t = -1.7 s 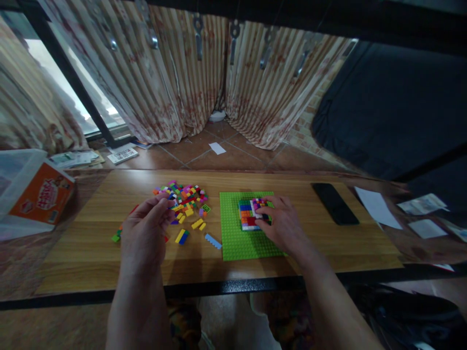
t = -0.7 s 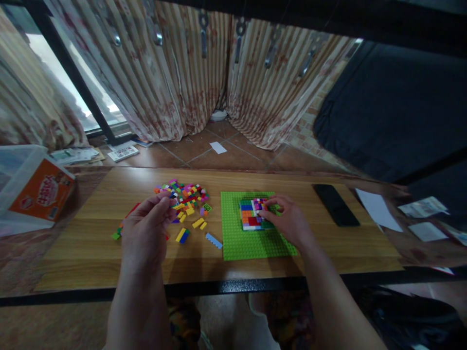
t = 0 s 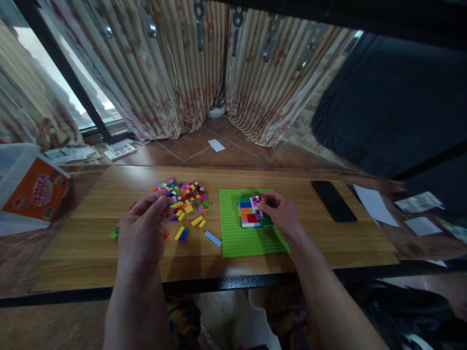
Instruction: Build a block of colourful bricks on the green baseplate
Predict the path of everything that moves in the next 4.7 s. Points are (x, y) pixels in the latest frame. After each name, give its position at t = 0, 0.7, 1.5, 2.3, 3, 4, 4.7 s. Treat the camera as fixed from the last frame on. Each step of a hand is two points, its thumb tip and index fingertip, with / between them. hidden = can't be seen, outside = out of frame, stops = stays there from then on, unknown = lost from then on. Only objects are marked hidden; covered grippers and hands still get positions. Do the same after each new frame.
left hand: (169, 199)/(167, 196) (170, 199)/(166, 195) (152, 198)/(150, 195) (138, 201)/(137, 199) (125, 202)/(123, 200) (113, 201)/(116, 199) (119, 200)/(121, 198)
right hand: (256, 204)/(260, 195) (283, 184)/(280, 188) (208, 236)/(208, 236) (207, 214)/(200, 210) (191, 228)/(189, 220) (210, 218)/(191, 212) (186, 206)/(179, 199)

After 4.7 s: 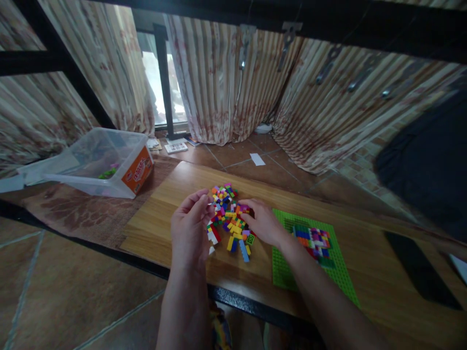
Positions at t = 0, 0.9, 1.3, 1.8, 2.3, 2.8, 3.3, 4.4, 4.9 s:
small white brick: hidden (257, 218) (333, 234) (343, 250) (324, 243) (322, 243) (317, 241) hidden hidden
left hand: (214, 196)/(208, 194) (218, 196)/(213, 193) (244, 202)/(239, 198) (310, 237)/(305, 234) (305, 240)/(307, 237) (303, 240)/(307, 238) (311, 241)/(309, 231) (258, 198)/(251, 195) (255, 201)/(249, 198)
right hand: (241, 214)/(236, 205) (259, 221)/(254, 220) (339, 240)/(330, 234) (348, 251)/(343, 247) (329, 247)/(323, 246) (328, 247)/(321, 249) (328, 246)/(317, 246) (308, 248)/(298, 247) (266, 240)/(259, 236)

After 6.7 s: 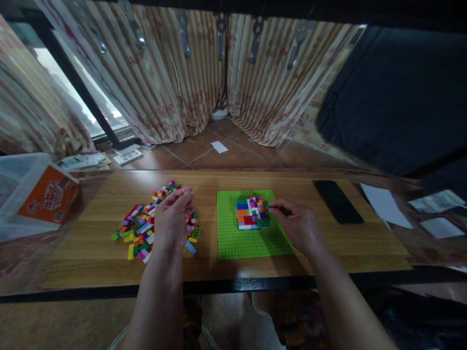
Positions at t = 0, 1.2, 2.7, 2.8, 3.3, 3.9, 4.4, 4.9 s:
left hand: (195, 192)/(192, 190) (201, 194)/(198, 191) (181, 194)/(177, 193) (178, 194)/(174, 194) (173, 196)/(172, 195) (165, 197)/(165, 196) stops
right hand: (270, 208)/(267, 208) (267, 208)/(267, 213) (273, 195)/(268, 204) (261, 202)/(256, 208) (207, 229)/(198, 229) (200, 217)/(196, 220) (200, 217)/(196, 219) (196, 213)/(193, 218)

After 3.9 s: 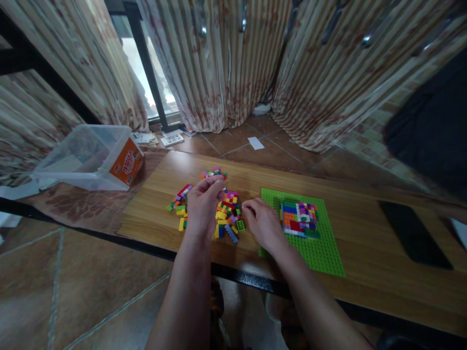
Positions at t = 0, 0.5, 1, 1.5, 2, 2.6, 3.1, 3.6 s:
small purple brick: hidden hidden (238, 205) (252, 193) (332, 208) (320, 218) stops
left hand: (227, 181)/(225, 180) (226, 182)/(224, 180) (227, 181)/(225, 180) (228, 180)/(224, 179) (234, 182)/(228, 179) (244, 185)/(237, 182) stops
right hand: (244, 207)/(239, 210) (244, 207)/(239, 208) (240, 202)/(236, 207) (255, 193)/(251, 196) (338, 208)/(333, 206) (325, 219)/(321, 220) (322, 221)/(319, 219) (321, 220)/(321, 217)

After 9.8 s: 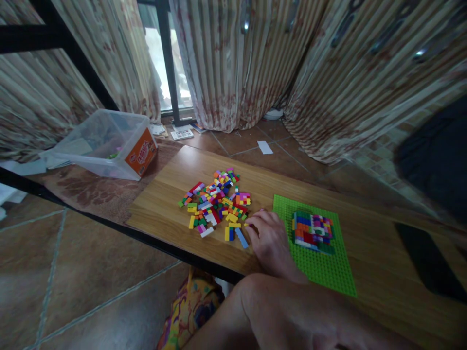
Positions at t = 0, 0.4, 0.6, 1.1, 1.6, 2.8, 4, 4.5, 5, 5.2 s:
small yellow brick: hidden (269, 211) (293, 217) (355, 234) (333, 235) (335, 236) hidden (340, 241) stops
small lime brick: hidden hidden hidden hidden hidden hidden hidden hidden (245, 213) (270, 214)
right hand: (248, 225)/(245, 229) (274, 215)/(263, 208) (289, 218)/(276, 212) (353, 235)/(349, 232) (336, 239)/(330, 236) (340, 237)/(336, 237) (329, 225)/(322, 227) (262, 225)/(252, 220) (247, 217)/(241, 217) (272, 217)/(263, 209)

